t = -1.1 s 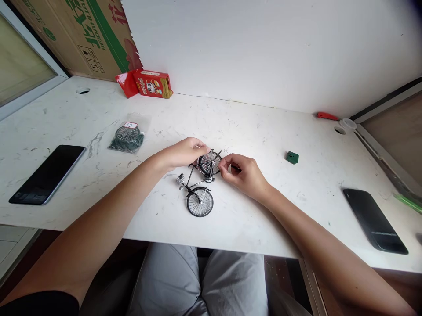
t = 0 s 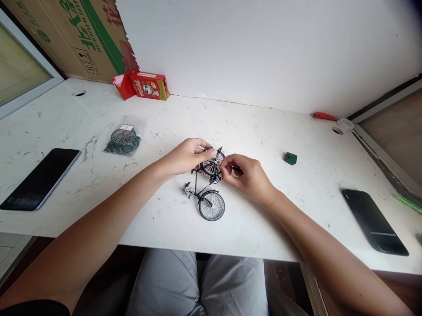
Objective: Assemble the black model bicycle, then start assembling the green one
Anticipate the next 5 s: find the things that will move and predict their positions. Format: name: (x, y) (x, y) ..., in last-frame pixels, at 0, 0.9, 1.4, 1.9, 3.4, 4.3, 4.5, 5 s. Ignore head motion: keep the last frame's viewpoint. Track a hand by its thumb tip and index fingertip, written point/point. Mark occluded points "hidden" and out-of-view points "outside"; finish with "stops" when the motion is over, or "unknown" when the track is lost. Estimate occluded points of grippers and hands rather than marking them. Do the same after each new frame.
black model bicycle: (207, 183) (217, 184) (217, 184) (216, 189) (216, 190) stops
small black screwdriver: (237, 169) (242, 169) (243, 168) (242, 169) (243, 168) (245, 164) (245, 164) hidden
left hand: (221, 152)/(216, 152) (227, 154)/(216, 159) (227, 155)/(218, 159) (228, 160)/(220, 161) (231, 163)/(223, 161) (229, 162)/(224, 167) stops

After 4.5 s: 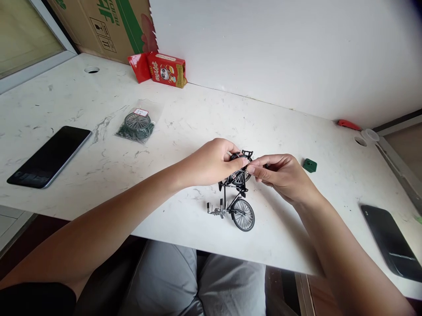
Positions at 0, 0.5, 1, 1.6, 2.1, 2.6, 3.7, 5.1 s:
small black screwdriver: (270, 167) hidden hidden hidden hidden (272, 155) (265, 153) (261, 155)
left hand: (254, 164)/(246, 168) (254, 165)/(246, 169) (253, 164)/(248, 167) (250, 165)/(247, 169) (246, 164)/(245, 170) (247, 163)/(244, 170) (243, 156)/(240, 161) (243, 156)/(241, 163)
right hand: (249, 170)/(246, 168) (246, 171)/(245, 170) (249, 169)/(246, 169) (245, 170)/(244, 170) (245, 172)/(243, 171) (269, 154)/(263, 139) (260, 155)/(262, 150) (257, 159)/(260, 154)

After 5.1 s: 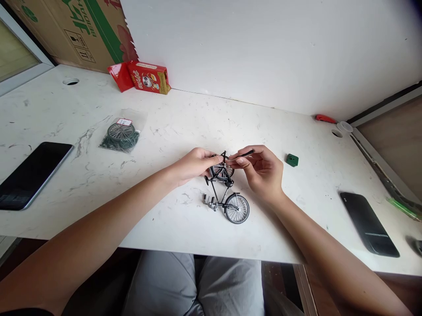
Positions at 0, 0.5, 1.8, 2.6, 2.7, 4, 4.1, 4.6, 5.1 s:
small black screwdriver: (241, 155) (239, 155) (239, 162) stops
left hand: (227, 157)/(226, 164) (226, 157)/(227, 164) (230, 162)/(230, 168) stops
right hand: (238, 160)/(241, 155) (235, 164)/(239, 146) (239, 161)/(241, 156) (241, 162)/(238, 154) (240, 163)/(239, 156) (238, 163)/(245, 159) (238, 164)/(241, 157) (238, 164)/(243, 159) (240, 163)/(240, 158)

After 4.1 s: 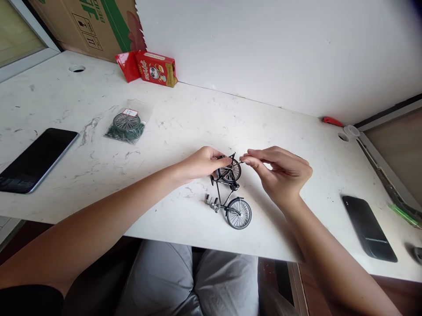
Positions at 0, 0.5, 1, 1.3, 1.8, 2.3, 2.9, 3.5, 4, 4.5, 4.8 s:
black model bicycle: (228, 191) (227, 192) (228, 190) (227, 191) (228, 188) (234, 157) (241, 151) (240, 147) (257, 136) (249, 132) (241, 128)
small black screwdriver: (243, 162) (242, 161) (243, 160) (243, 160) (248, 156) (262, 161) (280, 169) (269, 161) (298, 156) (281, 153) (277, 153)
left hand: (236, 160)/(235, 169) (235, 160)/(234, 169) (235, 158)/(234, 167) (236, 160)/(234, 168) (238, 158)/(235, 163) (241, 140)/(238, 138) (233, 152)/(247, 138) (230, 144)/(239, 134) (237, 169)/(233, 141) (232, 142)/(227, 137) (221, 130)/(218, 130)
right hand: (245, 160)/(248, 153) (245, 160)/(250, 156) (246, 159)/(247, 154) (247, 158)/(251, 155) (258, 149)/(260, 147) (245, 157)/(245, 149) (260, 160)/(256, 158) (250, 155)/(251, 154) (284, 142)/(281, 153) (265, 140)/(267, 154) (259, 142)/(265, 150)

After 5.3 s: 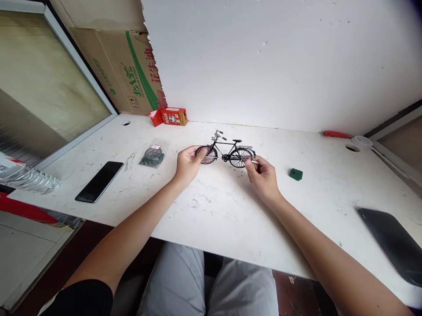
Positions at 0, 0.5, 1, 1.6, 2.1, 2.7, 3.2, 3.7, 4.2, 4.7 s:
black model bicycle: (225, 153) (226, 154) (226, 159) (226, 158) (227, 160) (223, 162) (226, 163) (224, 163) (229, 166) (227, 162)
small black screwdriver: (258, 168) (260, 168) (261, 167) (244, 179) (250, 179) (248, 180) (249, 179) (248, 180) (243, 184) (250, 180)
left hand: (209, 149)/(208, 149) (212, 151)/(211, 151) (220, 161)/(219, 159) (220, 159)/(219, 160) (221, 161)/(221, 158) (219, 157)/(218, 159) (221, 160)/(220, 163) (219, 158)/(219, 163) (225, 164)/(223, 168) (222, 160)/(222, 165)
right hand: (244, 160)/(246, 166) (248, 157)/(251, 159) (248, 158)/(249, 156) (229, 175)/(231, 166) (236, 172)/(236, 174) (233, 174)/(232, 169) (233, 173)/(234, 171) (231, 175)/(232, 172) (225, 182)/(232, 185) (233, 174)/(235, 174)

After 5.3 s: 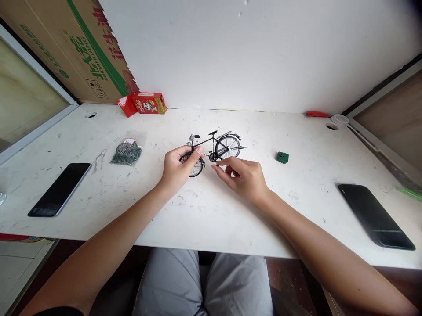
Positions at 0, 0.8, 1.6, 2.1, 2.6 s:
black model bicycle: (210, 151) (212, 152) (202, 148) (207, 140) (201, 127)
small black screwdriver: (233, 173) (231, 176) (245, 159) (252, 152) (246, 153)
left hand: (204, 148)/(204, 155) (205, 150)/(206, 157) (198, 149)/(197, 152) (202, 137)/(199, 145) (199, 123)/(193, 128)
right hand: (217, 168)/(218, 168) (217, 171)/(215, 171) (232, 152)/(231, 148) (239, 144)/(234, 140) (237, 146)/(231, 151)

